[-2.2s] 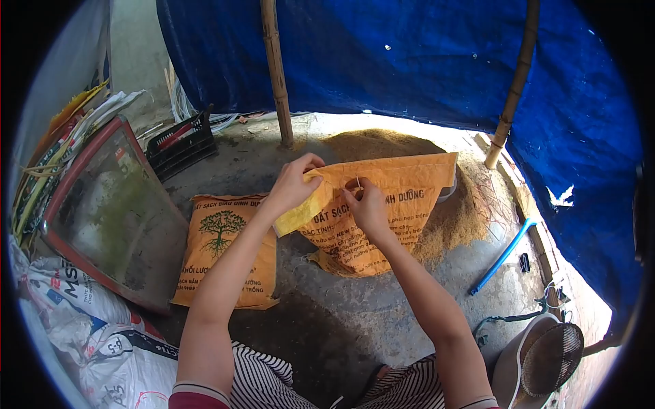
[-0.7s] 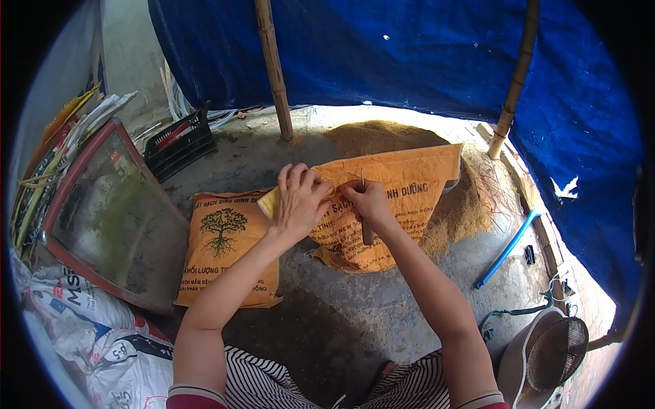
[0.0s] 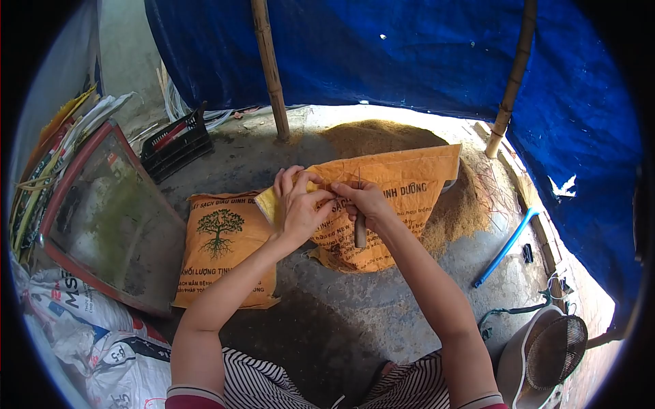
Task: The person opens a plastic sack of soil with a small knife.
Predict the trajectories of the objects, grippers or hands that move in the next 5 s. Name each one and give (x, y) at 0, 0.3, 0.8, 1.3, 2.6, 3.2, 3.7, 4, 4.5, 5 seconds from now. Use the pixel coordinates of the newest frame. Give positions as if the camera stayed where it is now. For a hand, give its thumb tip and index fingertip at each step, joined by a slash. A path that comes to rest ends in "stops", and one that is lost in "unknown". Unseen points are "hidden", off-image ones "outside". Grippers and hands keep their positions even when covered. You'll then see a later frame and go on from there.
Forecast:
small wooden-handled knife: (360, 215) (360, 214) (357, 215) (352, 218) (373, 162) (386, 155) (379, 154) (383, 154) (381, 155) (377, 157)
left hand: (331, 203)/(328, 199) (330, 195)/(324, 192) (328, 192)/(321, 187) (321, 189)/(315, 190) (322, 152)/(325, 150) (266, 168)/(265, 172) (337, 183)/(324, 178) (327, 185)/(314, 184) (314, 180)/(302, 179) (330, 195)/(330, 178)
right hand: (338, 184)/(334, 191) (339, 184)/(333, 187) (337, 183)/(329, 185) (333, 185)/(326, 186) (370, 166)/(368, 147) (376, 165)/(378, 155) (369, 162)/(371, 155) (371, 162)/(375, 156) (368, 164)/(373, 156) (365, 169)/(367, 160)

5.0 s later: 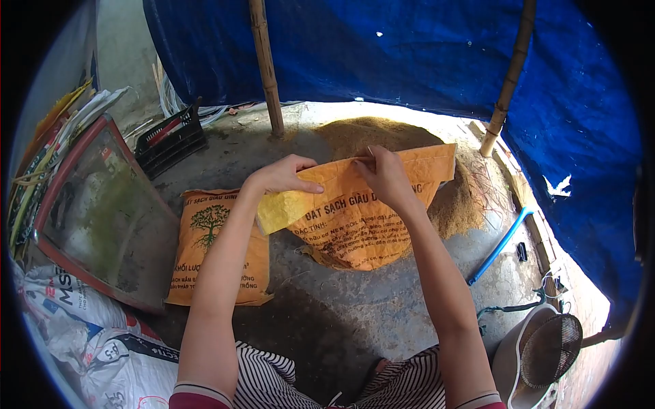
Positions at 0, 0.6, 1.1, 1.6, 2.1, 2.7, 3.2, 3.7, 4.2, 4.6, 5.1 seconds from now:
orange soil sack with yellow folded top: (361, 208) (362, 207) (364, 206) (361, 207) (350, 206) (350, 207) (348, 206) (350, 206) (361, 205) stops
small wooden-handled knife: (370, 152) (372, 151) (373, 151) hidden hidden (373, 182) (316, 174) (323, 213) (320, 212) (314, 205) (318, 201)
left hand: (323, 189)/(323, 173) (319, 183)/(308, 165) (307, 179)/(300, 172) (293, 194)/(291, 172) (263, 186)/(262, 184) (298, 184)/(295, 174) (293, 180)/(294, 170) (275, 190)/(277, 178) (299, 178)/(298, 171) (300, 176)/(299, 171) (302, 175)/(303, 169)
right hand: (358, 164)/(361, 155) (360, 160)/(363, 151) (366, 162)/(369, 150) (331, 179)/(331, 154) (338, 164)/(341, 157) (344, 149)/(349, 138) (324, 131)/(307, 143) (315, 208)/(312, 199) (314, 215)/(308, 212) (309, 206)/(301, 208) (319, 197)/(302, 204)

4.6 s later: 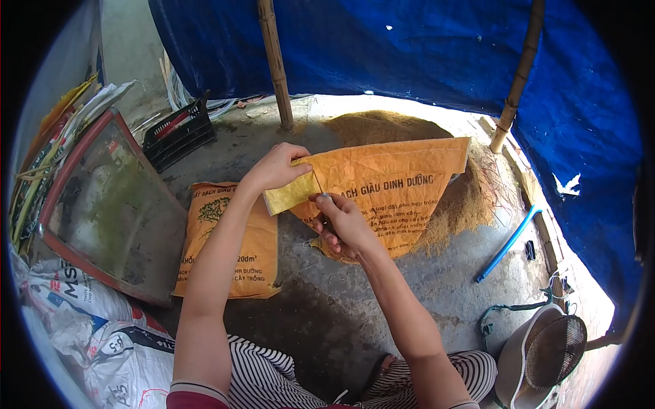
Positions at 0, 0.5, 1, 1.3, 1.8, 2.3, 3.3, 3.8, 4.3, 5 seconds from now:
left hand: (310, 168)/(308, 162) (311, 166)/(313, 160) (311, 167)/(318, 161) (312, 169)/(318, 162) (314, 196)/(316, 164) (288, 195)/(297, 178) (322, 138)/(339, 163) (304, 170)/(307, 173) (304, 160)/(302, 157) (302, 159)/(300, 156)
right hand: (319, 198)/(311, 200) (329, 189)/(312, 195) (335, 182)/(325, 192) (317, 192)/(314, 206) (317, 203)/(322, 203) (320, 203)/(331, 199) (321, 208)/(319, 209) (320, 212)/(324, 208) (322, 211)/(326, 205) (325, 203)/(314, 207)

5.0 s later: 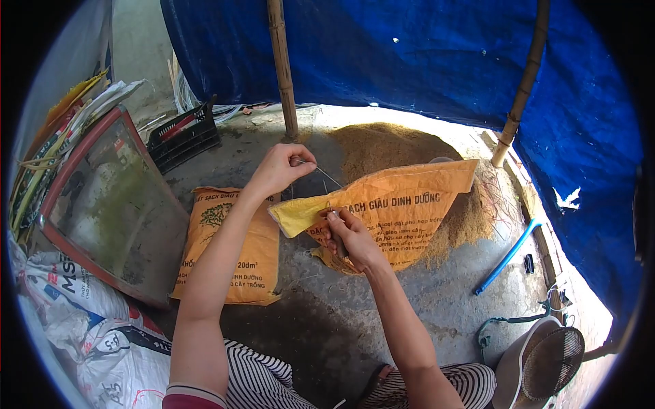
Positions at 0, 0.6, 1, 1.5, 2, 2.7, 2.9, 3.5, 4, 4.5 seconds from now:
left hand: (310, 169)/(307, 166) (298, 185)/(296, 180) (312, 172)/(310, 167) (332, 172)/(331, 165) (333, 181)/(333, 177) (320, 175)/(316, 176) (312, 167)/(308, 168) (306, 150)/(305, 153) (324, 196)/(314, 181) (324, 177)/(313, 169)
right hand: (331, 213)/(319, 216) (326, 214)/(321, 216) (327, 216)/(325, 215) (333, 218)/(335, 210) (332, 217)/(330, 213) (336, 213)/(324, 217) (333, 212)/(325, 217) (331, 209)/(327, 215) (329, 213)/(330, 207) (333, 207)/(324, 210)

